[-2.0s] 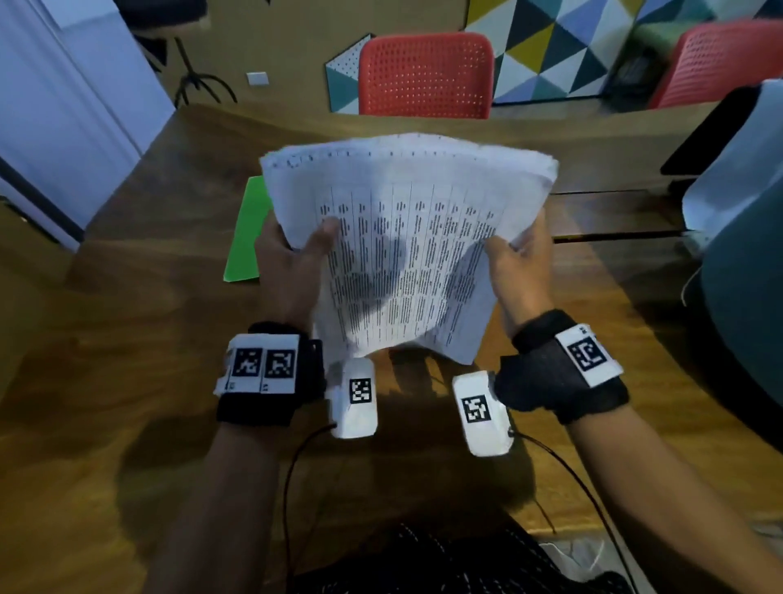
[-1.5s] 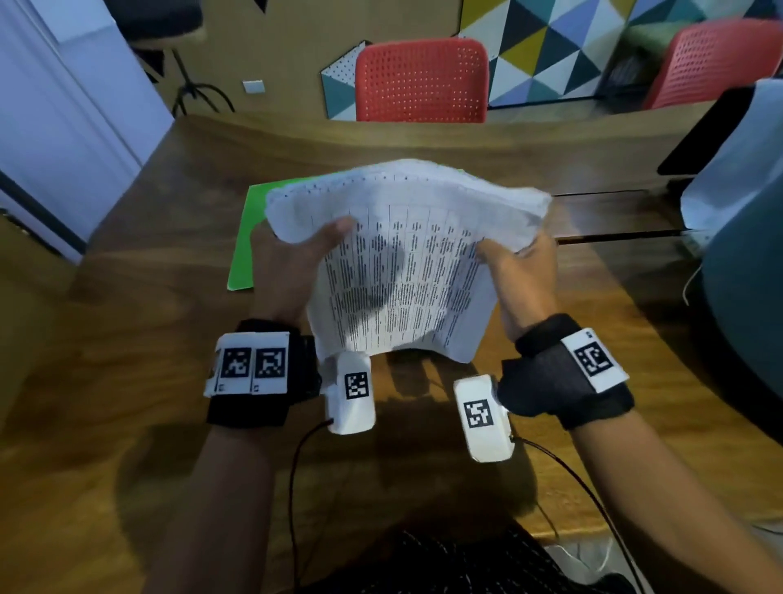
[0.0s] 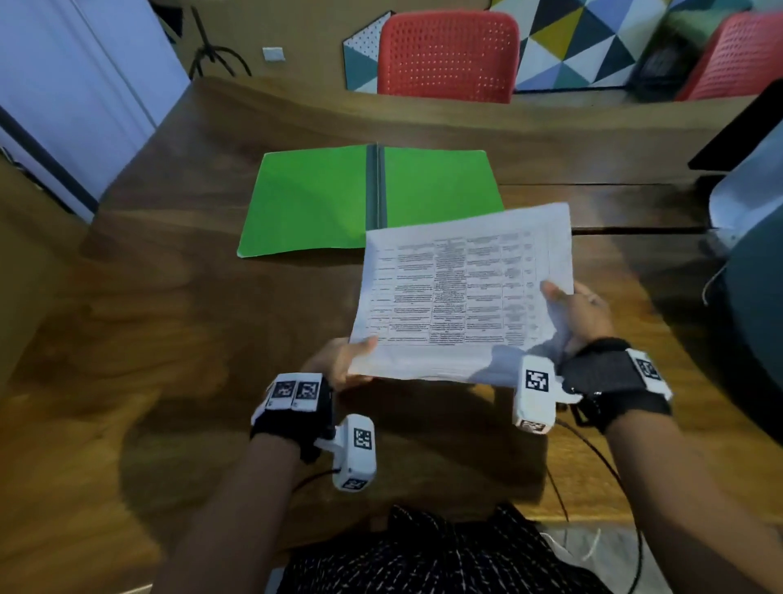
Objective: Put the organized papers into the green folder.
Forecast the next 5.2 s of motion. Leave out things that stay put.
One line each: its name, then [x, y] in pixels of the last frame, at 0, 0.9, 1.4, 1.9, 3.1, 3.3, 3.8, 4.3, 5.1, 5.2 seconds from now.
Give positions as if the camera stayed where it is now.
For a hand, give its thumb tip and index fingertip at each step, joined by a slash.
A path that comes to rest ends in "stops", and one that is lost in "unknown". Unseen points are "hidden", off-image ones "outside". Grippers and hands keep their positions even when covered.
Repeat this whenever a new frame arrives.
stack of printed papers: [462, 294] [449, 163] [436, 234] [443, 235] [511, 299] stops
green folder: [374, 196] [374, 196] [374, 196] [374, 196] [374, 196] [368, 171] [280, 171] [248, 233] [247, 308] [245, 307]
left hand: [376, 336]/[377, 343] [344, 155]/[335, 142] [390, 214]/[368, 205] [404, 244]/[391, 241] [346, 236]/[337, 252] [338, 227]/[339, 241] unknown
right hand: [540, 288]/[542, 278] [510, 196]/[535, 164] [483, 235]/[506, 205] [480, 272]/[491, 256] [421, 252]/[412, 254] [389, 247]/[380, 248] [382, 221]/[379, 224] [395, 259]/[397, 229] [386, 368]/[410, 337] [382, 355]/[397, 343]

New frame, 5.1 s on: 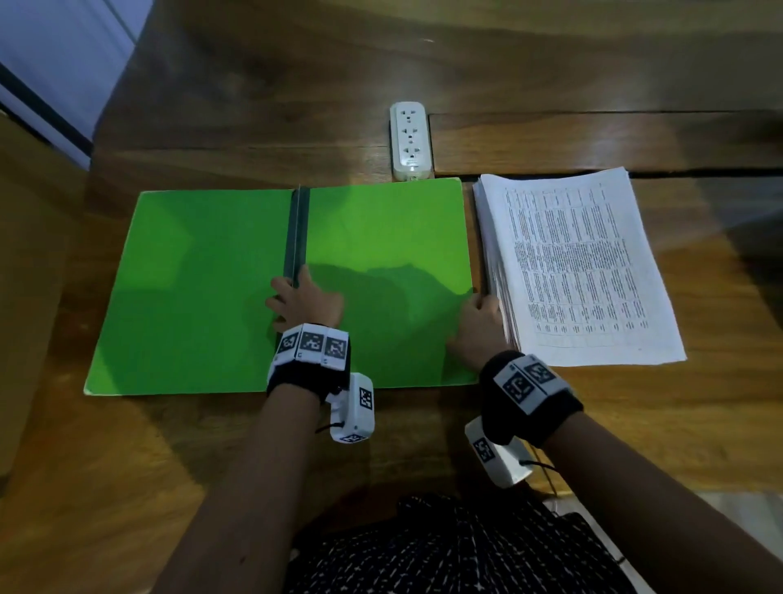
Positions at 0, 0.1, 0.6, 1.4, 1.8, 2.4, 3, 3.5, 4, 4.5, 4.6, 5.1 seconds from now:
stack of printed papers: [577, 267] [577, 267] [566, 270] [592, 152] [416, 223] [372, 279] [380, 277] [418, 290] [418, 290] [418, 290] [418, 290] hidden
green folder: [296, 276] [294, 274] [284, 278] [284, 278] [284, 278] [284, 278] [284, 278] [323, 294] [322, 292] [347, 267] [406, 259] [429, 283]
left hand: [323, 304]/[304, 268] [331, 298]/[304, 265] [507, 274]/[478, 276] [467, 187]/[482, 199] [320, 217]/[316, 236] [279, 274]/[288, 285] [313, 289]/[304, 280] [226, 321]/[132, 338] [111, 308]/[121, 325] [326, 253]/[335, 258] [366, 270]/[334, 263] [395, 297]/[331, 289]
right hand: [452, 339]/[474, 303] [449, 326]/[461, 310] [617, 269]/[631, 267] [663, 174]/[641, 165] [451, 250]/[463, 245] [424, 297]/[440, 274] [435, 290]/[455, 286] [444, 299]/[484, 247] [365, 346]/[365, 289] [449, 307]/[483, 279] [482, 296]/[490, 292] [502, 307]/[520, 297]

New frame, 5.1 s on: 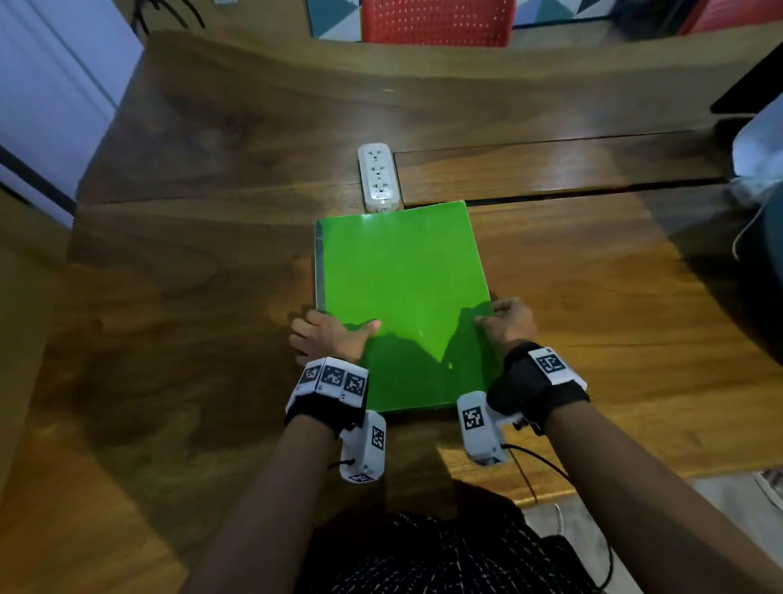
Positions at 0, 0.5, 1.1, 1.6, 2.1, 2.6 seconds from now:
green folder: [406, 304] [403, 270] [261, 102] [273, 160] [283, 147] [285, 150]
left hand: [375, 319]/[313, 318] [359, 290]/[336, 283] [226, 130]/[185, 149] [237, 172]/[204, 180] [261, 181]/[221, 155] [320, 246]/[315, 217]
right hand: [477, 320]/[492, 310] [460, 279]/[478, 291] [345, 110]/[352, 122] [326, 180]/[339, 153] [307, 227]/[323, 176] [332, 260]/[352, 204]

